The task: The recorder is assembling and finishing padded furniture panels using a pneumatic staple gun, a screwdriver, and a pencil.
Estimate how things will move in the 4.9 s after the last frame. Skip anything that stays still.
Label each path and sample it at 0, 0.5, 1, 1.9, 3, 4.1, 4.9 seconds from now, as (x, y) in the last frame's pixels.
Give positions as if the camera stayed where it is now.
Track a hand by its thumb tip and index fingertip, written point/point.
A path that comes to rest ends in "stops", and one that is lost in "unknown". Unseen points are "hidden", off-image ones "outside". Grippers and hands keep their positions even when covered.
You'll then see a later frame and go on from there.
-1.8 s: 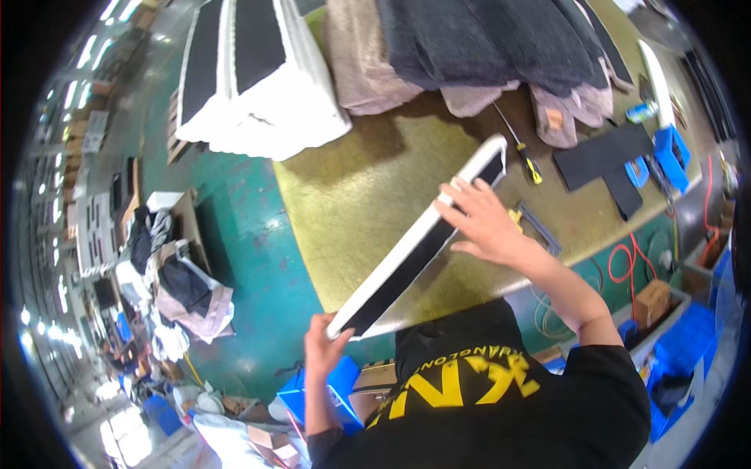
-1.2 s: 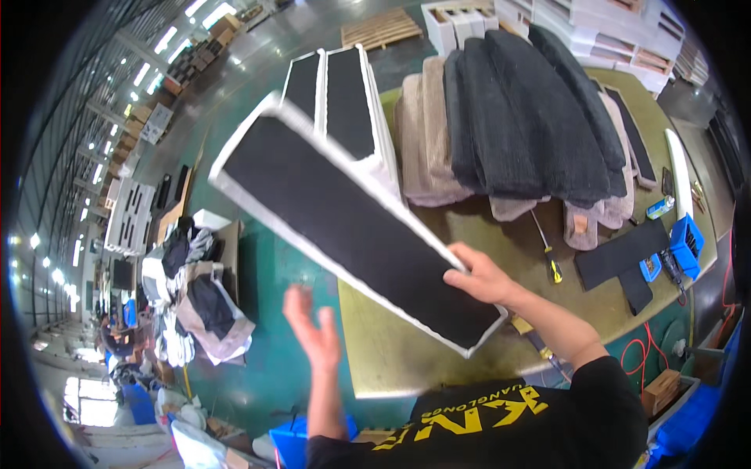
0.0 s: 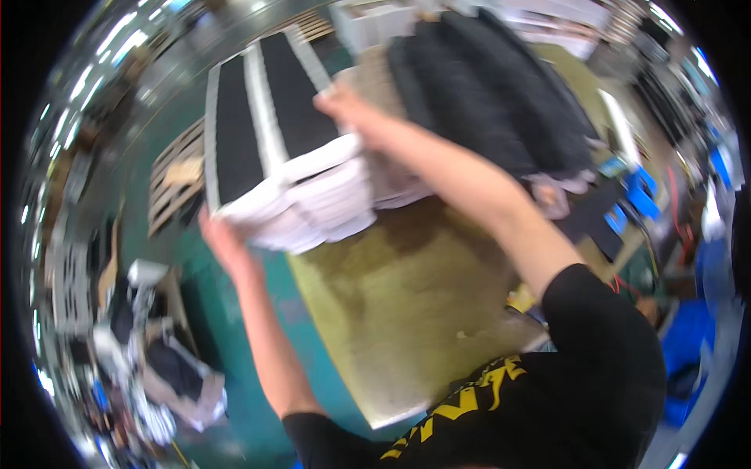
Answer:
white padded panel with bare wooden back: (620, 129) (620, 129) (620, 129) (620, 129) (618, 135) (663, 144) (453, 347)
yellow pneumatic staple gun: (524, 301) (524, 301) (534, 303) (548, 274) stops
left hand: (218, 218)/(212, 207) (385, 348)/(359, 341) (517, 313)/(512, 324) (625, 144)/(606, 134) (640, 111)/(627, 101) unknown
right hand: (311, 98)/(323, 90) (530, 305)/(520, 306) (579, 251)/(573, 248) (608, 243)/(603, 239) (617, 169)/(626, 167) (668, 156)/(663, 151) (600, 252)/(594, 250)

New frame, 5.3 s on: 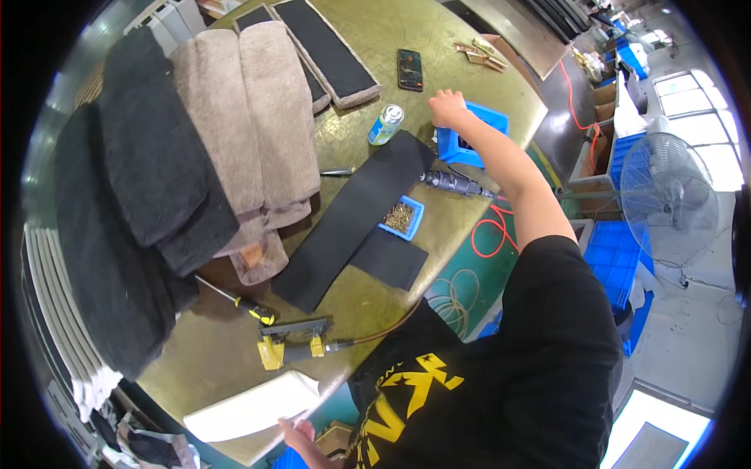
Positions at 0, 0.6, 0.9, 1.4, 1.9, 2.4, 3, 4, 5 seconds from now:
yellow pneumatic staple gun: (291, 346) (291, 346) (291, 346) (298, 332) (283, 348) (237, 349) stops
brass pencil-like air nozzle: hidden hidden hidden (300, 403) (277, 414) (293, 408) (313, 442) hidden (249, 412)
air hose with metal coupler: (373, 337) (373, 337) (366, 328) (355, 317) (357, 325) (344, 377) (337, 413) hidden hidden
left hand: (279, 417)/(295, 419) (324, 389)/(324, 386) (362, 345)/(330, 332) (307, 412)/(307, 407) (280, 418)/(284, 410) (299, 408)/(296, 403) (314, 442)/(316, 434) (299, 443)/(302, 439) (292, 401)/(277, 394)
right hand: (435, 117)/(435, 108) (435, 77)/(433, 73) (439, 191)/(427, 187) (345, 335)/(333, 319) (330, 340)/(337, 341) (335, 400)/(331, 390) (332, 439)/(323, 429) (314, 450)/(296, 444) (259, 415)/(254, 407)

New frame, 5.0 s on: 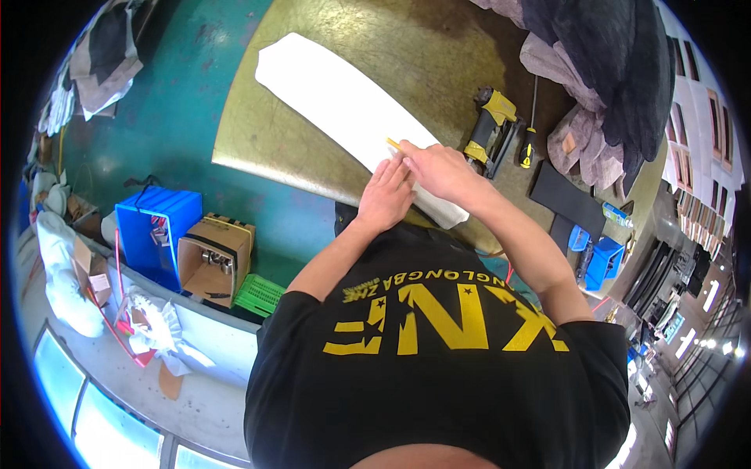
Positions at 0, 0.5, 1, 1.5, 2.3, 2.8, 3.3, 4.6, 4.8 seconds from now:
brass pencil-like air nozzle: (395, 145) (376, 145) (375, 144) (387, 140) (394, 139) (378, 144) (380, 145) (435, 200) (444, 209)
left hand: (412, 194)/(413, 173) (413, 196)/(413, 174) (412, 197)/(414, 175) (414, 196)/(414, 177) (413, 196)/(415, 174) (412, 196)/(413, 175) (411, 195)/(412, 175) (414, 173)/(423, 176) (426, 174)/(436, 187)
right hand: (409, 164)/(407, 151) (392, 162)/(390, 151) (391, 161)/(387, 148) (400, 160)/(400, 150) (410, 160)/(412, 152) (394, 162)/(392, 153) (395, 163)/(393, 154) (445, 221)/(446, 207) (450, 232)/(456, 221)

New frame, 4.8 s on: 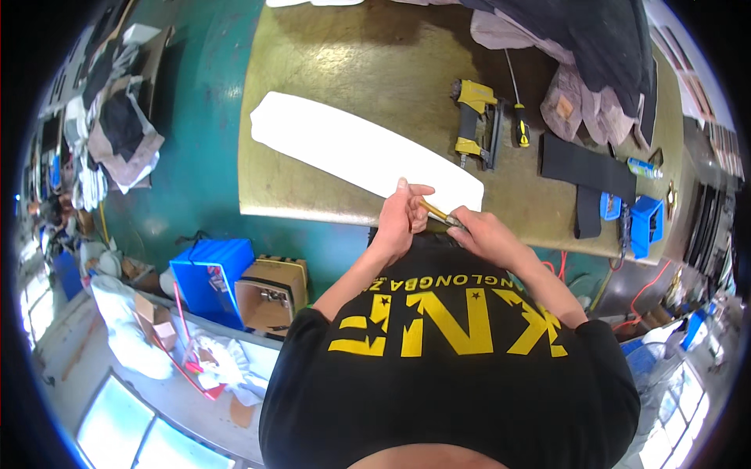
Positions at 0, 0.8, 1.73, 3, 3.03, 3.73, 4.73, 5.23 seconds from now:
yellow pneumatic staple gun: (475, 120) (475, 120) (475, 120) (467, 121) (468, 124) (453, 141) (482, 131) (482, 128)
brass pencil-like air nozzle: (435, 212) (444, 204) (510, 177) (530, 159) stops
air hose with metal coupler: (458, 224) (463, 209) (452, 241) (502, 201) (502, 199) (480, 195) (505, 174) hidden
left hand: (416, 183)/(430, 193) (429, 175)/(435, 191) (443, 240)/(434, 239) (469, 122)/(461, 120) (470, 125)/(464, 124) (467, 136)/(456, 133) (418, 205)/(416, 201) (408, 193)/(409, 195)
right hand: (451, 232)/(456, 220) (457, 215)/(460, 208) (509, 192)/(510, 194) (493, 199)/(484, 196) (493, 197)/(484, 196) (475, 195)/(471, 205) (490, 185)/(493, 165) (455, 176)/(465, 175)

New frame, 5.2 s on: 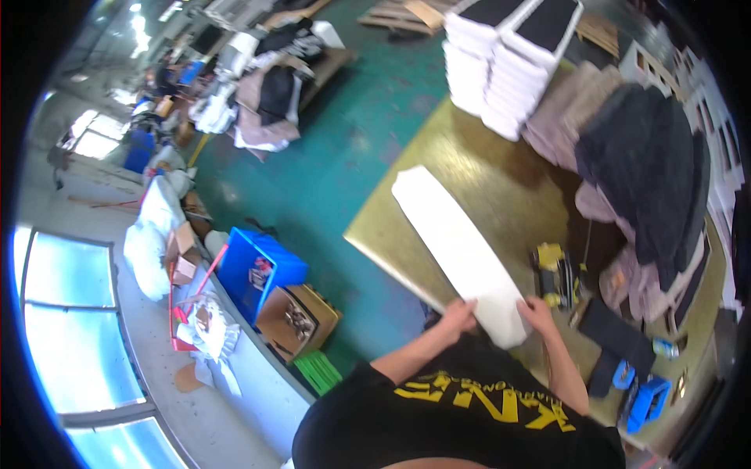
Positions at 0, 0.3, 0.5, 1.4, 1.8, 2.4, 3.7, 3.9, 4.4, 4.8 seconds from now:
white padded panel with bare wooden back: (462, 252) (464, 250) (461, 243) (447, 193) (448, 201) (450, 199) (449, 212) stops
left hand: (475, 300)/(474, 304) (476, 288)/(478, 288) (474, 283)/(477, 280) (444, 265)/(457, 254) (445, 269)/(457, 261) (450, 270)/(458, 259) (438, 228)/(429, 218) (454, 235)/(430, 220) (453, 239)/(431, 222) (450, 241)/(429, 223)
right hand: (515, 304)/(522, 308) (514, 291)/(519, 293) (516, 290)/(521, 289) (517, 288)/(519, 274) (515, 290)/(515, 280) (517, 291)/(516, 281) (522, 309)/(524, 298) stops

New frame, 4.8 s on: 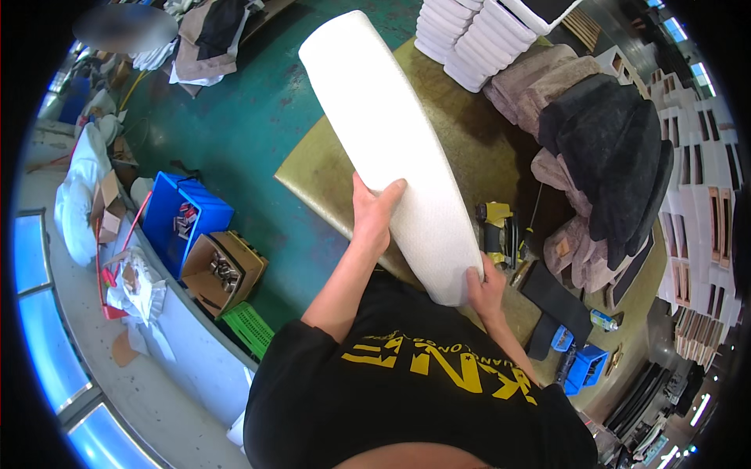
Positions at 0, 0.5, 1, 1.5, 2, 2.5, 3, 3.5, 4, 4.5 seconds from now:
white padded panel with bare wooden back: (397, 155) (401, 159) (399, 159) (406, 163) (404, 194) (401, 186) (404, 188) (405, 190) (406, 190) (376, 188)
left hand: (401, 185)/(377, 163) (404, 185)/(381, 164) (403, 185)/(379, 164) (397, 186)/(384, 164) (404, 231)/(407, 223) (400, 230)/(402, 223) (398, 224)/(405, 223) (396, 221)/(408, 222) (392, 220)/(408, 221) (387, 219)/(419, 218)
right hand: (468, 268)/(474, 253) (467, 266)/(471, 251) (467, 265)/(471, 251) (470, 258)/(467, 250) (454, 244)/(459, 224) (419, 221)/(415, 208) (451, 246)/(435, 252) (451, 241)/(428, 241) (445, 242)/(422, 242) (403, 275)/(406, 268)

